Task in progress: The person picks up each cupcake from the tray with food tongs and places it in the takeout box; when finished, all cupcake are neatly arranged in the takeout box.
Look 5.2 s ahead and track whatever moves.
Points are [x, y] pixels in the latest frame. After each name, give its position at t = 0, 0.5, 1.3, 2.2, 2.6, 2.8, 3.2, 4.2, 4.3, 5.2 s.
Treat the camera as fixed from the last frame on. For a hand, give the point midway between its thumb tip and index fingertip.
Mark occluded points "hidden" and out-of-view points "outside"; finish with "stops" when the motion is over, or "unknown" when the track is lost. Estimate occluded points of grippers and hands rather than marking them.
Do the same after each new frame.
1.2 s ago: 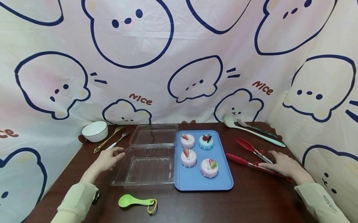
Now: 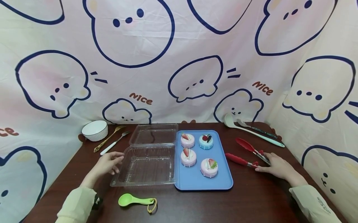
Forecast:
red food tongs: [255, 165] [255, 165] [249, 167] [239, 178] [239, 179] [239, 179] [239, 180] [206, 162] [199, 162] [162, 166]
pink cupcake with kiwi topping: [209, 168] [209, 168] [209, 168] [209, 168] [209, 168] [209, 168] [209, 168] [174, 149] [167, 149] [137, 158]
right hand: [256, 162] [257, 162] [251, 164] [240, 175] [240, 176] [240, 175] [240, 175] [208, 158] [202, 158] [165, 161]

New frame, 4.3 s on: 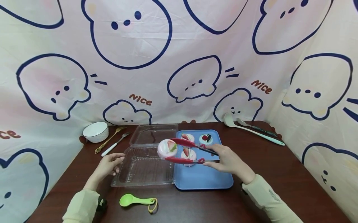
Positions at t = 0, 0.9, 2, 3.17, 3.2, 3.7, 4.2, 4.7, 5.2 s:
red food tongs: [199, 161] [162, 166] [156, 168] [155, 163] [155, 163] [185, 157] [212, 167] [211, 169] [210, 169]
pink cupcake with kiwi topping: [167, 149] [137, 159] stops
right hand: [201, 157] [164, 161] [160, 166] [160, 155] [160, 154] [189, 151] [216, 163] [215, 166] [213, 167]

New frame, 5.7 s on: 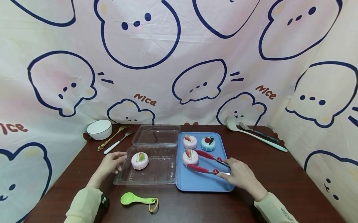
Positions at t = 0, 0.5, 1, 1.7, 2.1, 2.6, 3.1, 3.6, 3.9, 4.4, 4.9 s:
red food tongs: [213, 172] [218, 167] [210, 166] [188, 173] [178, 173] [173, 174] [171, 174] stops
pink strawberry cupcake: [190, 158] [194, 151] [185, 149] [160, 162] [150, 165] [146, 170] [145, 172] stops
right hand: [216, 169] [221, 165] [214, 163] [190, 169] [180, 169] [176, 169] [172, 167] [169, 166] stops

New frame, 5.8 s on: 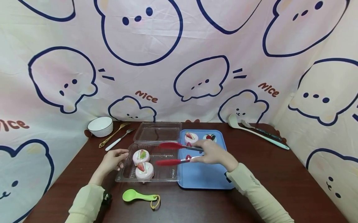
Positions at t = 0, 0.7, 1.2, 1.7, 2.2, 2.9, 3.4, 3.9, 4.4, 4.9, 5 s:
red food tongs: [185, 160] [230, 149] [231, 151] [229, 151] [229, 151] [226, 147] [205, 151] [184, 157] [181, 159] stops
blue cupcake with cherry: [210, 137] [210, 137] [210, 137] [210, 137] [210, 142] [205, 134] [180, 138] [159, 150] [157, 154] stops
right hand: [187, 154] [234, 147] [235, 150] [232, 150] [233, 151] [229, 146] [208, 148] [185, 153] [182, 155] stops

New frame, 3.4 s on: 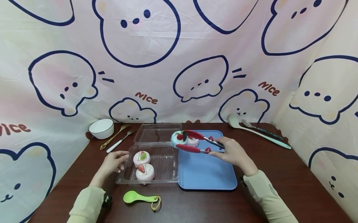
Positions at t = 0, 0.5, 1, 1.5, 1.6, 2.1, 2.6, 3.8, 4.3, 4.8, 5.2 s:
red food tongs: [205, 151] [184, 158] [181, 160] [180, 161] [179, 161] [177, 162] [178, 161] [209, 146] [210, 149] stops
blue cupcake with cherry: [180, 139] [159, 151] [158, 155] [157, 157] stops
right hand: [208, 148] [185, 153] [182, 155] [182, 157] [183, 158] [181, 158] [181, 156] [212, 143] [213, 147] stops

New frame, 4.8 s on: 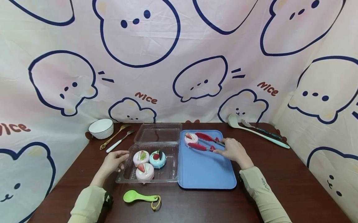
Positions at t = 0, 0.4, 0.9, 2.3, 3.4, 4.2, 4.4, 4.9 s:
red food tongs: [210, 149] [211, 148] [207, 150] [190, 167] [185, 167] [188, 166] [191, 164] [219, 152]
pink strawberry cupcake: [191, 140] [191, 137] [180, 140] [163, 169] [162, 173] stops
right hand: [213, 147] [215, 145] [209, 148] [191, 161] [186, 162] [189, 160] [192, 159] [221, 150]

